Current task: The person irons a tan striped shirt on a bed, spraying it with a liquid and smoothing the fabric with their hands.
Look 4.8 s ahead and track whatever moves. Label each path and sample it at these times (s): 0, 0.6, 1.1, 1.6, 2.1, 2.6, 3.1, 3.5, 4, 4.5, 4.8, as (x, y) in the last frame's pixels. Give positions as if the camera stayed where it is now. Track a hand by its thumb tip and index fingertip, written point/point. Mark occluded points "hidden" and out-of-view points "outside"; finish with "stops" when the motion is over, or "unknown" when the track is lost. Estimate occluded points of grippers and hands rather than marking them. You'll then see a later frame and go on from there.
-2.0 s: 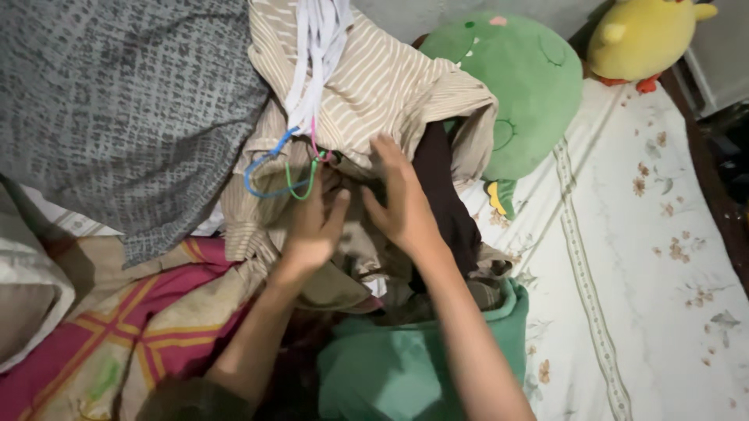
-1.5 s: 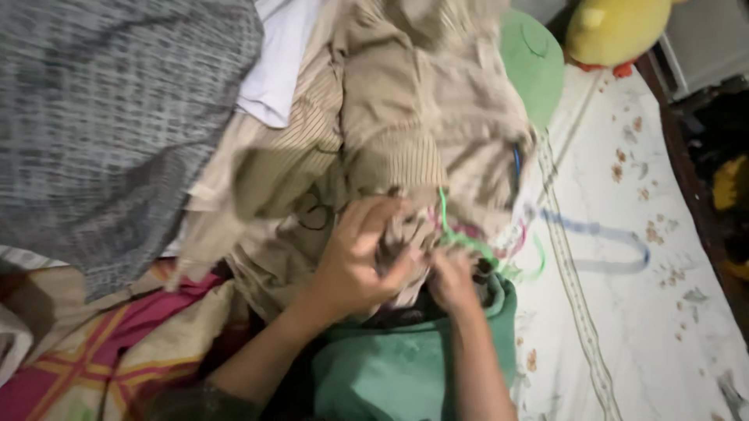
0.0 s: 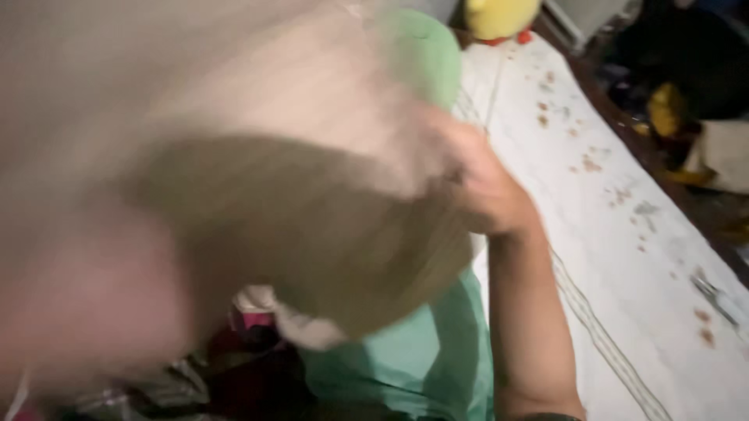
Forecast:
tan striped shirt: (293, 175) (473, 207) (611, 343) (550, 366) (491, 332) (483, 344) (476, 348) (472, 350) (472, 351) (482, 353) (467, 349)
green wire hanger: hidden outside outside outside (646, 284) (646, 284) (646, 284) (646, 284) (646, 284) (646, 284) (587, 306)
left hand: (279, 56)/(258, 27) (503, 292)/(531, 282) (503, 284)/(510, 234) (470, 345)/(465, 344) (486, 365)/(485, 359) (528, 341)/(517, 310) (510, 325)/(508, 322) (502, 321)/(502, 322) (515, 321)/(512, 321) (489, 215)/(499, 219) (462, 267)/(467, 246)
right hand: (423, 172)/(410, 105) (671, 267)/(672, 257) outside outside (547, 328)/(557, 303) (524, 343)/(525, 324) (512, 334)/(516, 333) (523, 335)/(526, 331) (527, 334)/(528, 330) (619, 375)/(655, 371) (501, 326)/(500, 328)

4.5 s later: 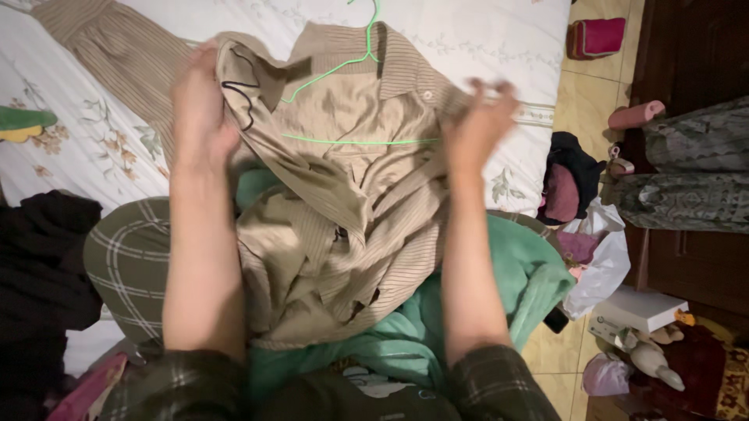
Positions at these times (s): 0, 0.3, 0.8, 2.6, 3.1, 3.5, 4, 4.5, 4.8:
tan striped shirt: (339, 193) (336, 193) (368, 201) (366, 236) (381, 198) (359, 203) (320, 188) (353, 179) (340, 195)
green wire hanger: (360, 99) (360, 96) outside (61, 91) stops
left hand: (219, 44)/(239, 38) (261, 127)/(247, 98) (362, 198)/(364, 167) (75, 137)/(50, 135) (392, 102)/(385, 77) (360, 143)/(377, 155) (303, 137)/(299, 129) (312, 119)/(308, 101) (271, 137)/(249, 142)
right hand: (451, 115)/(472, 89) (341, 153)/(344, 153) outside (454, 111)/(475, 87) (548, 82)/(549, 58) (465, 165)/(456, 137) (426, 156)/(414, 148) (451, 116)/(474, 101) (467, 109)/(480, 108)

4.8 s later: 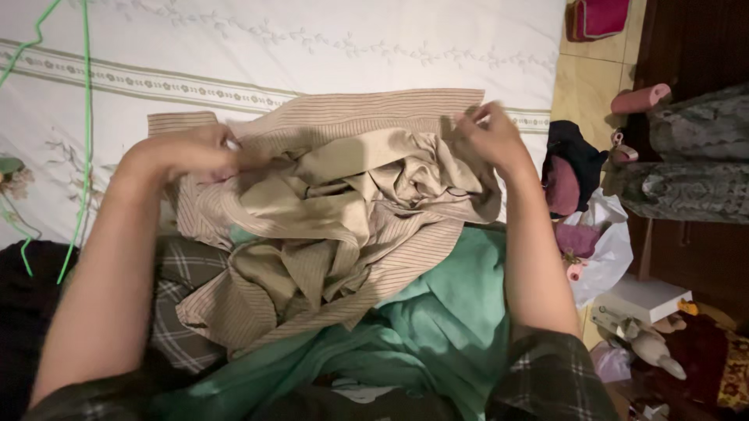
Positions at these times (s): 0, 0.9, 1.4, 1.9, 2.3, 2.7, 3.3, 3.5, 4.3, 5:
tan striped shirt: (334, 210) (340, 204) (333, 204) (335, 191) (333, 187) (322, 187) stops
small clear spray bottle: hidden hidden hidden hidden hidden hidden (363, 111) (387, 104) (340, 141) (386, 135)
clear bottle cap: hidden hidden hidden hidden hidden hidden (325, 97) (174, 34) (22, 45) (40, 97)
left hand: (257, 165)/(236, 170) (305, 189)/(301, 170) (242, 86)/(214, 103) (227, 50)/(212, 37) (333, 115)/(325, 66) (338, 106)/(326, 49) (326, 104)/(319, 93) (187, 26)/(215, 40) (49, 48)/(30, 53) (343, 187)/(322, 161)
right hand: (454, 121)/(469, 118) (400, 156)/(393, 131) (458, 97)/(478, 96) (466, 92)/(482, 92) (443, 75)/(478, 43) unknown

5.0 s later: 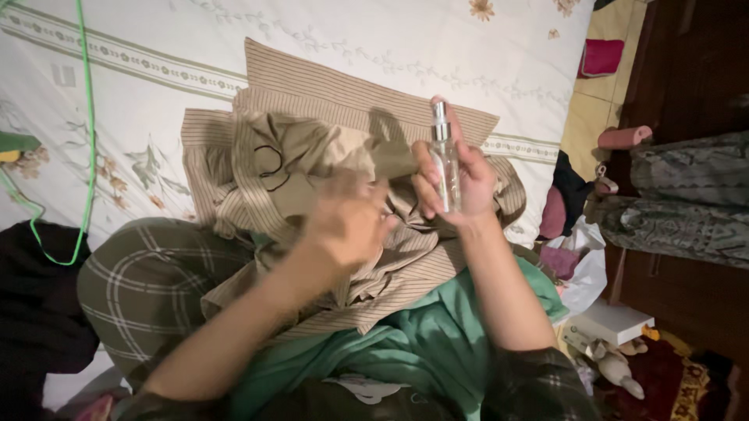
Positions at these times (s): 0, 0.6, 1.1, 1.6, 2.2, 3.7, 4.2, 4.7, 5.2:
tan striped shirt: (339, 199) (339, 199) (339, 199) (339, 199) (339, 199) (339, 199) (348, 193) (337, 183) (337, 183)
small clear spray bottle: (445, 166) (359, 114) (513, 166) (480, 151) (339, 75) (213, 57) (213, 57) (213, 57) (185, 60)
white electric iron: hidden hidden hidden hidden hidden (457, 107) (360, 84) (318, 76) (292, 42)
left hand: (383, 207)/(363, 178) (395, 239)/(393, 197) (395, 238)/(396, 190) (397, 237)/(398, 188) (360, 114)/(353, 89) (290, 118)/(264, 88) (248, 109)/(235, 117) (199, 75)/(179, 28) (217, 93)/(178, 90)
right hand: (463, 145)/(439, 99) (360, 119)/(336, 73) (499, 165)/(505, 124) (469, 149)/(470, 107) (364, 72)/(373, 32) (433, 121)/(461, 89) (336, 101)/(365, 71) (295, 87)/(321, 58) (265, 45)/(305, 21)

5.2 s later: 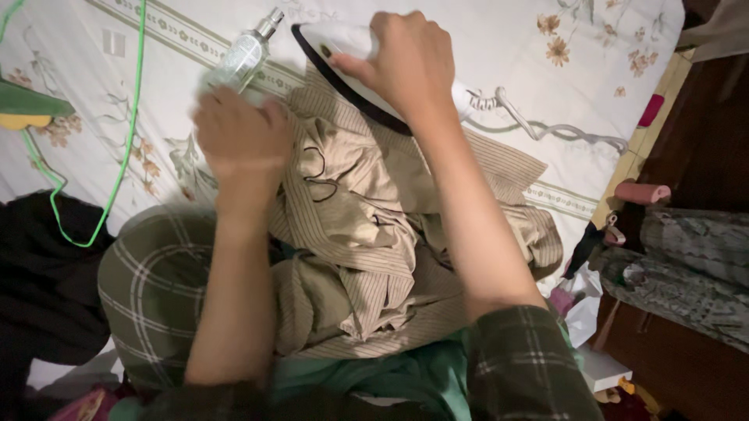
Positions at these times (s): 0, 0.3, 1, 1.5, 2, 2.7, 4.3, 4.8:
white electric iron: (369, 72) (371, 95) (449, 138) (535, 197) (545, 209) (435, 156) (602, 102) (604, 101)
left hand: (273, 104)/(232, 93) (301, 154)/(287, 163) (360, 177)/(343, 150) (363, 142)/(328, 95) (364, 144)/(322, 91) (340, 140)/(317, 83) (342, 135)/(329, 104) (346, 133)/(326, 104)
right hand: (337, 67)/(384, 51) (338, 100)/(375, 76) (415, 139)/(442, 109) (497, 195)/(528, 168) (510, 203)/(539, 175) (402, 145)/(432, 115) (649, 85)/(658, 91) (606, 85)/(608, 91)

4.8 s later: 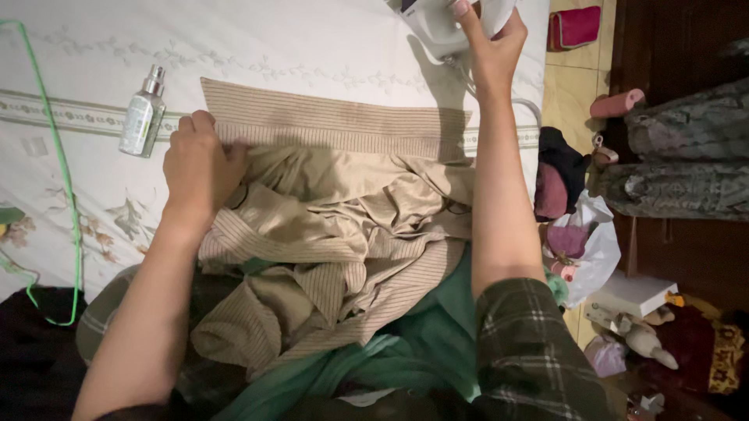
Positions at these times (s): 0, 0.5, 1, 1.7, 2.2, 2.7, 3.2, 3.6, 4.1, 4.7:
tan striped shirt: (334, 210) (323, 208) (334, 230) (357, 251) (326, 197) (319, 221) (314, 193) (318, 195) (322, 201) (308, 213)
white electric iron: (454, 23) (438, 44) (438, 44) (438, 44) (438, 44) (438, 44) (438, 44) (438, 44) (438, 44) (384, 132)
left hand: (243, 145)/(211, 126) (224, 144)/(178, 128) (285, 160)/(296, 134) (171, 261)/(167, 262) (219, 92)/(240, 96) (240, 209)/(228, 196) (196, 94)/(167, 69) (322, 214)/(330, 189) (196, 121)/(151, 120) (178, 137)/(163, 131)
right hand: (462, 7)/(472, 12) (354, 165)/(351, 163) (384, 189)/(371, 190) (587, 194)/(568, 177) (451, 124)/(453, 142) (421, 151)/(426, 167) (437, 127)/(457, 118) (337, 293)/(335, 292) (474, 45)/(502, 25) (366, 157)/(385, 121)

